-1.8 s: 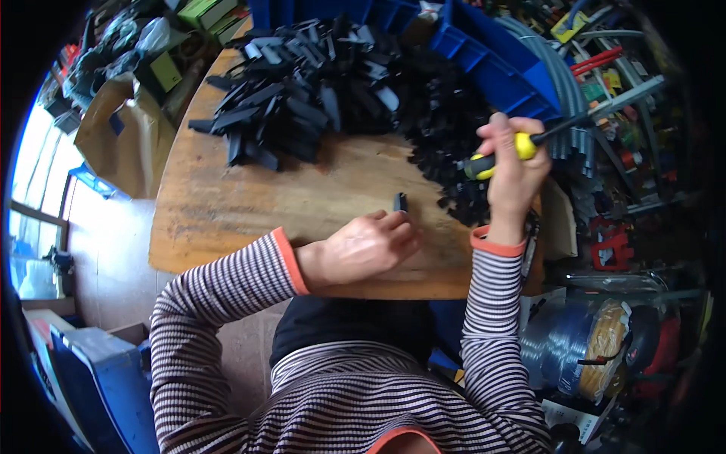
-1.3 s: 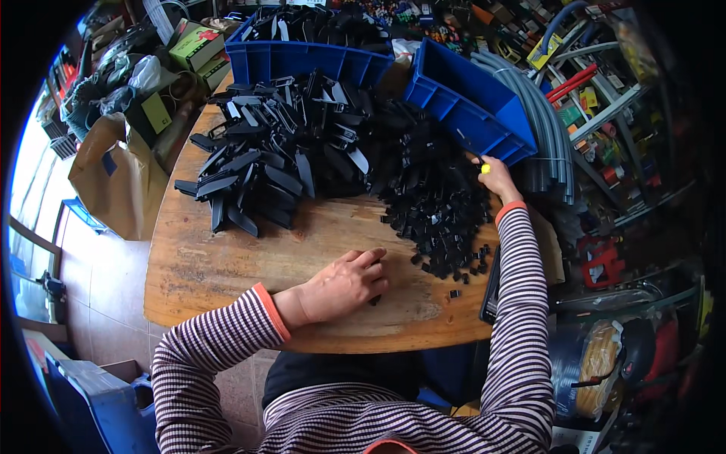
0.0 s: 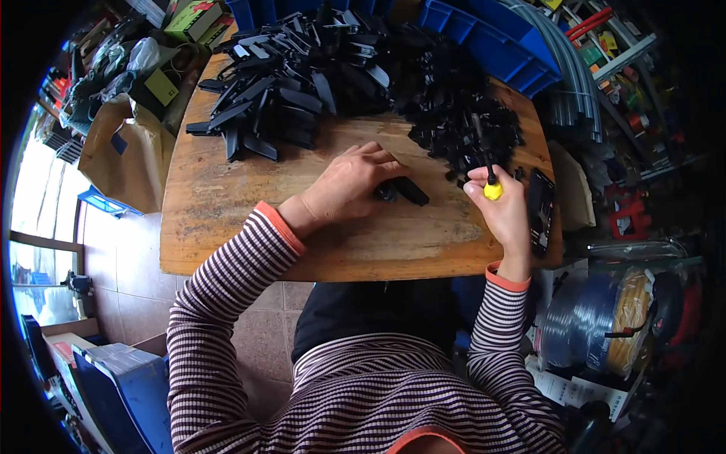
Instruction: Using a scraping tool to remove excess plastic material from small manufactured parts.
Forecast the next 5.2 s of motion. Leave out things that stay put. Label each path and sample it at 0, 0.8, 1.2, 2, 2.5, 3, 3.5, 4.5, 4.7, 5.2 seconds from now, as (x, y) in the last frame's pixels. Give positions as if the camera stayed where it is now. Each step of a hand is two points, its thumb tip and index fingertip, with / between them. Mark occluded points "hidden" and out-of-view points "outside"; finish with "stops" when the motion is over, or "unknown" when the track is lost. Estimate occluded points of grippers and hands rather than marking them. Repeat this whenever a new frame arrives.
yellow-handled scraping tool: (491, 182) (462, 172) (441, 189) (517, 149) (485, 175) (460, 185) (480, 200) (478, 207) (486, 205) (499, 195)
long black plastic part: (386, 193) (411, 244) (414, 252) (419, 260) hidden hidden hidden hidden hidden hidden
long black plastic part: (410, 191) (418, 189) (421, 195) (424, 196) (417, 234) hidden hidden hidden hidden hidden
left hand: (387, 186)/(403, 168) (402, 233)/(423, 213) (406, 238)/(427, 217) (404, 247)/(419, 229) (416, 222)/(426, 210) (311, 115)/(320, 93) (328, 134)/(343, 107) (333, 136)/(335, 132) (331, 139)/(340, 126) (392, 191)/(410, 183)
right hand: (467, 182)/(471, 173) (448, 179)/(458, 168) (433, 190)/(436, 179) (425, 145)/(436, 141) (472, 166)/(478, 163) (463, 192)/(465, 178) (461, 201)/(466, 190) (459, 211)/(466, 209) (463, 207)/(470, 206) (467, 195)/(472, 191)

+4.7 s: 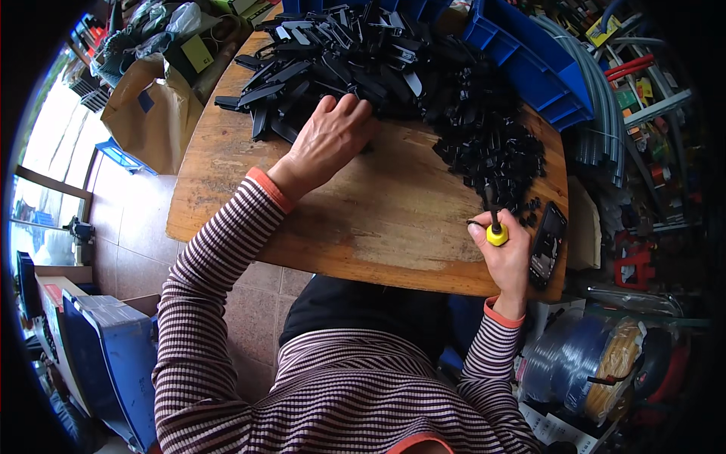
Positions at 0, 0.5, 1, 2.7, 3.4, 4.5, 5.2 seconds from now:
yellow-handled scraping tool: (496, 228) (510, 221) (442, 187) (447, 195) (496, 185) (481, 201) (474, 200)
long black plastic part: hidden (407, 219) (418, 194) (518, 4) hidden hidden hidden
long black plastic part: hidden hidden hidden hidden (423, 190) (412, 190) (436, 202)
left hand: (354, 135)/(365, 125) (406, 199)/(425, 193) (401, 234)/(415, 225) outside (419, 189)/(440, 170) (393, 228)/(407, 220) (418, 240)/(437, 227)
right hand: (472, 226)/(479, 227) (478, 215)/(484, 213) (434, 189)/(435, 177) (451, 198)/(458, 190) (472, 189)/(483, 181) (462, 191)/(469, 187) (457, 195)/(465, 187)

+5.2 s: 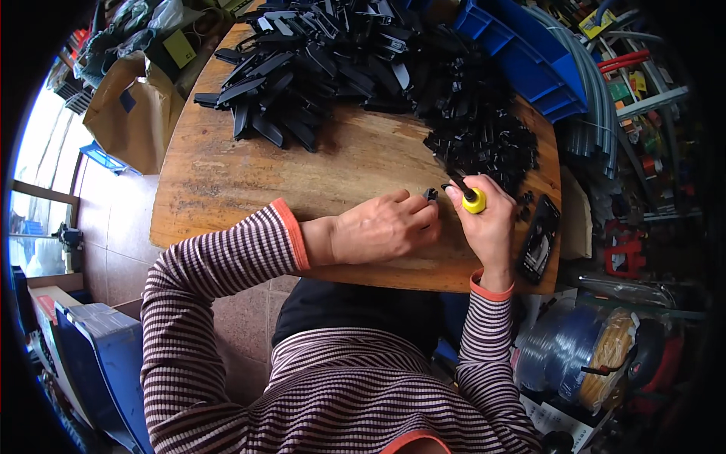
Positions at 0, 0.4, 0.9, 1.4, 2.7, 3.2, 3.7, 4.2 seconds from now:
yellow-handled scraping tool: (470, 196) (441, 210) (500, 161) (538, 188) (461, 186) (434, 195) (460, 145) (494, 223)
long black plastic part: hidden hidden hidden hidden (418, 195) (418, 195) (417, 197) (421, 224)
left hand: (412, 237)/(432, 224) (404, 248)/(423, 235) (404, 249)/(424, 238) (415, 234)/(434, 225) (400, 248)/(414, 232) (401, 249)/(416, 230) (398, 248)/(415, 233) (400, 211)/(420, 202)
right hand: (452, 191)/(461, 183) (447, 200)/(448, 193) (464, 149)/(469, 157) (500, 177)/(506, 178) (441, 190)/(453, 183) (432, 196)/(429, 183) (419, 152)/(424, 150) (484, 222)/(491, 215)

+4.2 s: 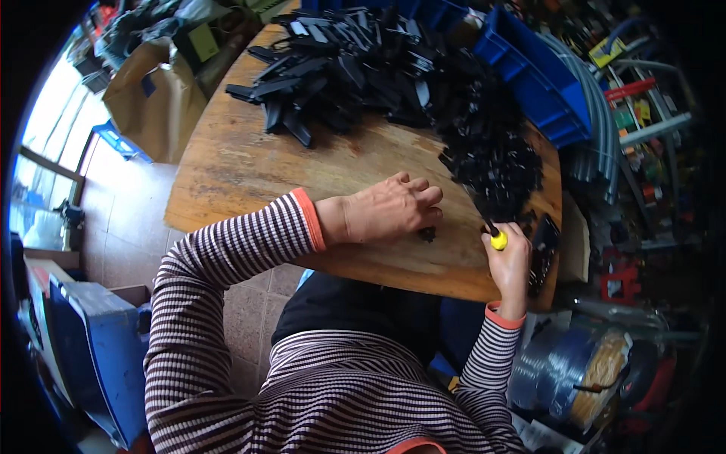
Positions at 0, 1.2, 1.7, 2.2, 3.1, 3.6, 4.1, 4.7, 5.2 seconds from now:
yellow-handled scraping tool: (496, 235) (484, 211) (459, 189) (435, 198) (494, 207) (486, 195) (478, 204) (471, 195) (440, 202)
long black plastic part: hidden (423, 189) (428, 193) (426, 193) (417, 222) (331, 130) hidden hidden hidden
left hand: (409, 218)/(428, 211) (426, 241)/(436, 238) (419, 245)/(424, 236) (415, 245)/(419, 239) (396, 219)/(411, 206) (319, 129)/(339, 115) (418, 187)/(434, 179) (406, 226)/(421, 206) (417, 252)/(428, 236)
right hand: (486, 234)/(493, 227) (468, 208)/(473, 200) (446, 191)/(447, 179) (441, 196)/(439, 182) (481, 204)/(488, 197) (477, 203)/(483, 192) (468, 204)/(479, 198) (452, 190)/(461, 185) (442, 191)/(444, 188)

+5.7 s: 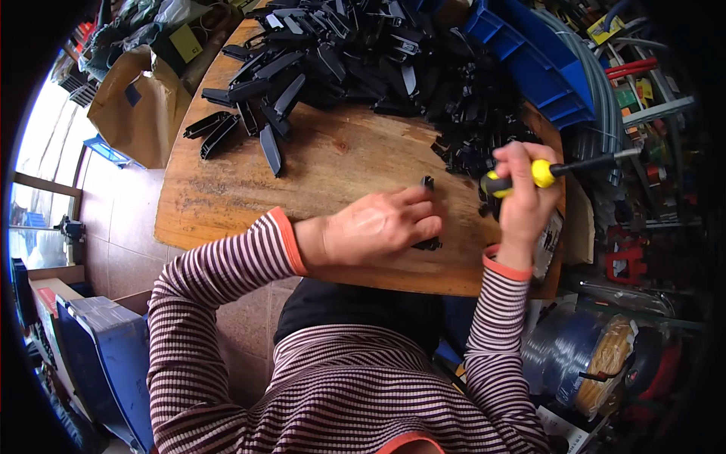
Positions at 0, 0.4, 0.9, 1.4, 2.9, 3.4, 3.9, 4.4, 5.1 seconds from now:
yellow-handled scraping tool: (548, 173) (488, 214) (476, 208) (451, 199) (462, 197) (471, 203) (445, 210) (426, 220) (425, 216)
long black plastic part: (428, 187) (397, 112) hidden hidden hidden hidden hidden hidden hidden
left hand: (417, 238)/(435, 225) (426, 107)/(427, 96) outside (307, 48)/(293, 34) (362, 159)/(377, 145) (387, 251)/(411, 231) (401, 259)/(420, 239) (401, 262)/(417, 246) (400, 268)/(414, 248)
right hand: (512, 148)/(510, 152) (480, 214)/(486, 204) (473, 215)/(479, 205) (462, 201)/(461, 184) (471, 201)/(472, 189) (452, 202)/(453, 188) (436, 205)/(435, 192) (442, 209)/(434, 197) (437, 207)/(431, 197)

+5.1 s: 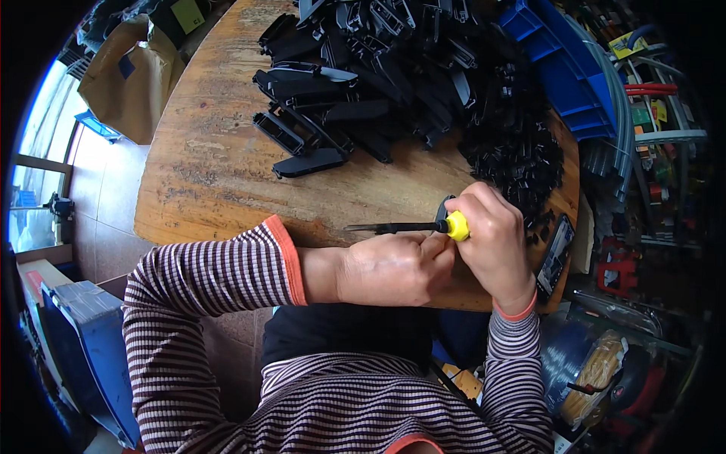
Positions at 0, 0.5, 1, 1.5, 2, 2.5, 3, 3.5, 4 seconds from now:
yellow-handled scraping tool: (446, 226) (569, 191) (503, 165) (493, 167) (532, 181) (567, 352) (549, 369) (539, 319) (562, 319)
left hand: (411, 279)/(428, 258) (421, 268)/(441, 251) (424, 244)/(451, 236) (343, 128)/(354, 104) (371, 143)/(386, 117) (422, 268)/(446, 258) (416, 257)/(440, 246) (429, 265)/(437, 250) (426, 260)/(440, 241)
right hand: (460, 217)/(455, 206) (512, 161)/(514, 163) (488, 158)/(497, 162) (478, 169)/(491, 164) (518, 186)/(526, 184) (565, 337)/(568, 335) (549, 356)/(548, 357) (531, 322)/(535, 327) (555, 316)/(559, 321)

